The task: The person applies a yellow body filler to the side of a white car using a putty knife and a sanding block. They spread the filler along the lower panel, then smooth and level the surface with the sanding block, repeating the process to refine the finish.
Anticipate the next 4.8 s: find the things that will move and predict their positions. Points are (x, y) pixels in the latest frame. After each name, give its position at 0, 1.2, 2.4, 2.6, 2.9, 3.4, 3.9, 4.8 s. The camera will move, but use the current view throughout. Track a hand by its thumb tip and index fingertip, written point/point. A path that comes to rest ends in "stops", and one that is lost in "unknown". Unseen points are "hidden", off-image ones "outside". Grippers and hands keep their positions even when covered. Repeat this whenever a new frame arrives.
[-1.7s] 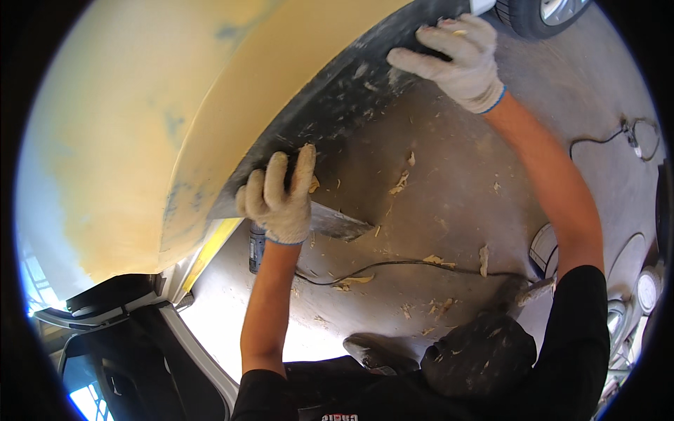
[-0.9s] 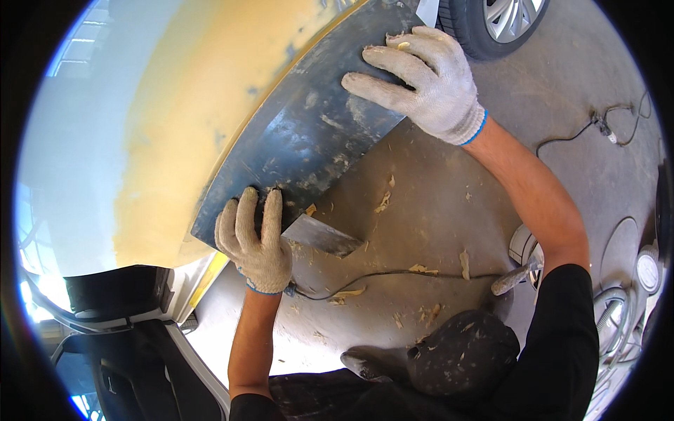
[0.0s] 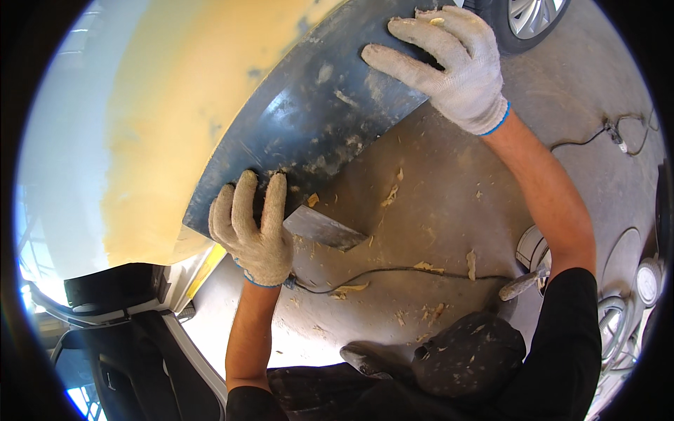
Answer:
wide dark metal spreader blade: (311, 111) (357, 167) (308, 135) (308, 132) (307, 130) (305, 131) (304, 127) (340, 122)
left hand: (258, 224)/(275, 175) (311, 236)/(331, 211) (269, 219)/(282, 192) (269, 216)/(282, 189) (272, 215)/(284, 188) (271, 213)/(286, 188) (271, 207)/(283, 184) (301, 170)/(314, 157)
right hand: (407, 56)/(369, 58) (441, 144)/(413, 135) (416, 74)/(371, 64) (417, 71)/(372, 61) (415, 67)/(370, 57) (416, 68)/(370, 59) (413, 64)/(365, 59) (402, 84)/(380, 86)

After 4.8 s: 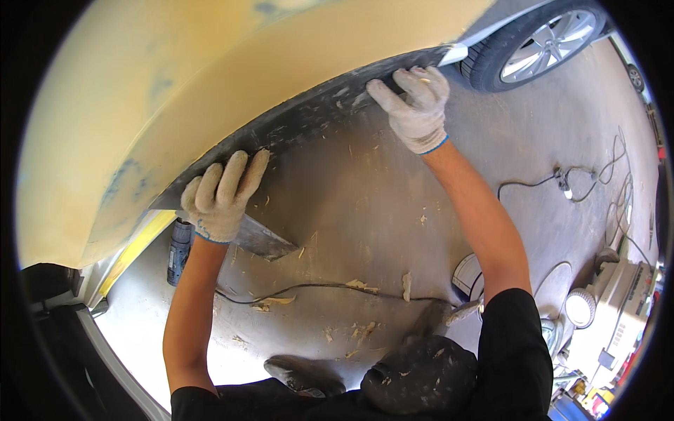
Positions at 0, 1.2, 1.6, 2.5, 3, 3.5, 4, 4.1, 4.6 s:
wide dark metal spreader blade: (305, 118) (297, 97) (282, 114) (301, 137) (298, 101) (286, 111) (314, 156) (315, 145) (307, 102)
left hand: (244, 166)/(265, 154) (191, 218)/(224, 177) (209, 188)/(242, 162) (210, 241)/(239, 212) (195, 214)/(229, 178) (231, 173)/(253, 159) (246, 232)/(274, 210) (233, 235)/(262, 211) (193, 223)/(230, 186)
right hand: (385, 93)/(364, 89) (435, 77)/(403, 55) (406, 73)/(382, 65) (427, 110)/(402, 95) (436, 74)/(405, 50) (392, 79)/(385, 71) (413, 129)/(388, 120) (423, 118)/(401, 107) (437, 78)/(410, 54)

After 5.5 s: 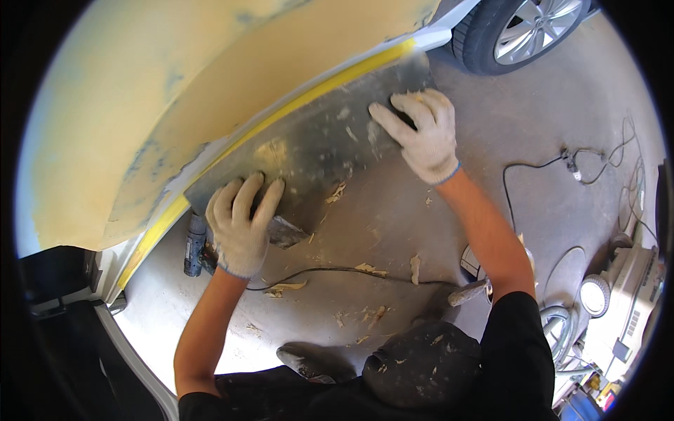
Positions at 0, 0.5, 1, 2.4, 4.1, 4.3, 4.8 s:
wide dark metal spreader blade: (314, 142) (306, 254) (307, 266) (409, 315) (247, 300) (230, 327) (246, 324)
small putty knife: hidden hidden hidden (511, 318) (471, 239) (463, 134) hidden
left hand: (258, 209)/(280, 182) (259, 294)/(276, 273) (280, 297)/(284, 281) (373, 345)/(368, 328) (271, 321)/(279, 311) (257, 337)/(257, 323) (268, 339)/(265, 321)
right hand: (399, 124)/(374, 111) (363, 235)/(358, 231) (500, 271)/(502, 257) (403, 397)/(407, 391) (471, 251)/(468, 219) (478, 160)/(472, 121) unknown

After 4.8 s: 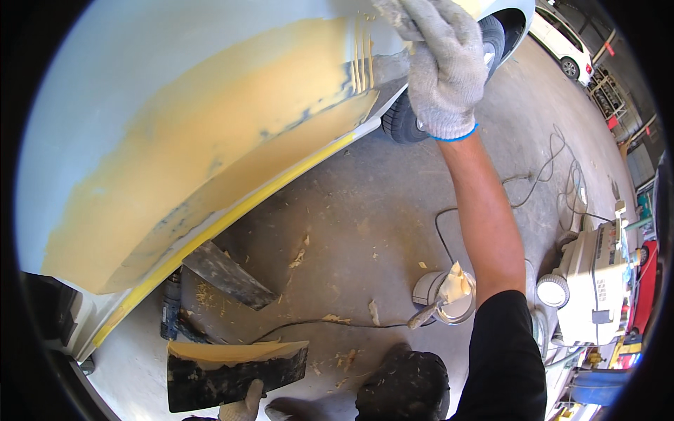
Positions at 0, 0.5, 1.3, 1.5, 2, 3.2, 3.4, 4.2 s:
small putty knife: (398, 16) (383, 23) (367, 112) (379, 110) (364, 21) (371, 36) (360, 83) (397, 102)
right hand: (419, 32)/(413, 5) (397, 36)/(390, 9) (383, 124)/(376, 106) (390, 118)/(391, 95) (380, 37)/(380, 8) (367, 42)/(364, 15) (359, 98)/(356, 71) (391, 124)/(394, 99)

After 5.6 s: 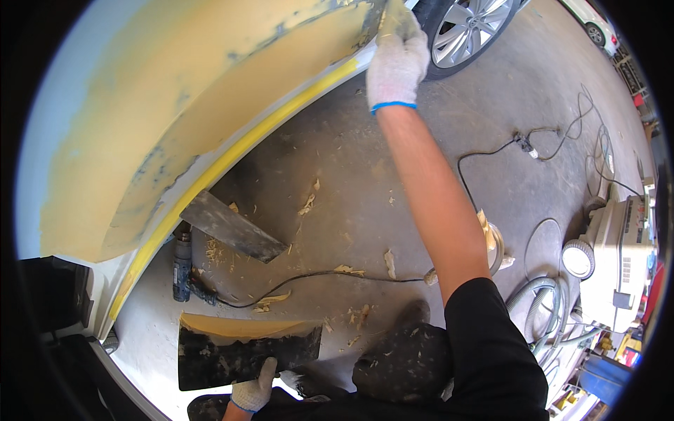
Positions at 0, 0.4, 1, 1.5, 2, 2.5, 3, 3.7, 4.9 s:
wide dark metal spreader blade: (247, 350) (248, 350) (249, 349) (251, 341) (260, 317) (257, 319) (248, 320) (255, 323) (265, 312)
small putty knife: (394, 21) (378, 40) (359, 65) (362, 57) outside outside outside outside outside
left hand: (270, 361)/(272, 354) (270, 360)/(274, 354) (271, 360)/(275, 355) (277, 353)/(278, 343) (281, 336)/(284, 332) (280, 338)/(283, 330) (270, 336)/(273, 328) (276, 343)/(276, 335) (287, 340)/(289, 322)
right hand: (380, 37)/(386, 9) (376, 51)/(382, 25) (356, 66)/(370, 46) (369, 64)/(379, 38) outside outside outside outside unknown

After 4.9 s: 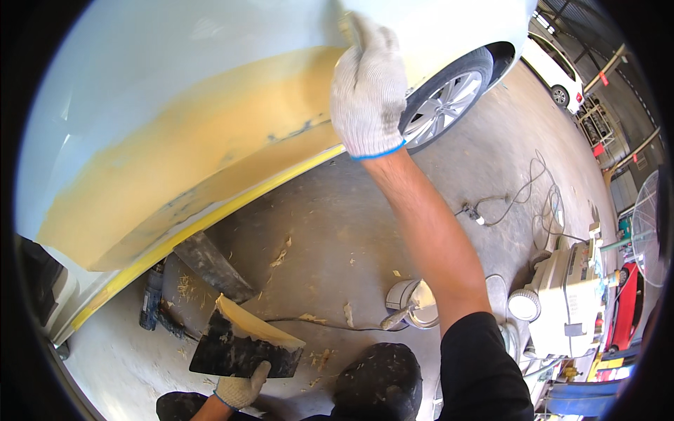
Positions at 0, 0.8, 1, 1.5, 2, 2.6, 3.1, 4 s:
wide dark metal spreader blade: (246, 343) (243, 346) (244, 346) (240, 347) (214, 331) (240, 306) (247, 309) (210, 345)
small putty knife: (348, 26) (349, 67) (354, 108) (403, 86) (345, 268) (308, 260) (300, 245) (55, 234)
left hand: (267, 368)/(267, 354) (265, 366)/(265, 354) (263, 366)/(264, 358) (262, 367)/(263, 360) (232, 341)/(237, 333) (289, 310)/(288, 302) (309, 322)/(305, 313) (199, 363)/(205, 350)
right hand: (364, 50)/(361, 14) (367, 73)/(359, 51) (357, 119)/(351, 97) (407, 109)/(404, 88) (355, 266)/(348, 255) (322, 261)/(316, 253) (319, 249)/(308, 236) (84, 257)/(61, 258)

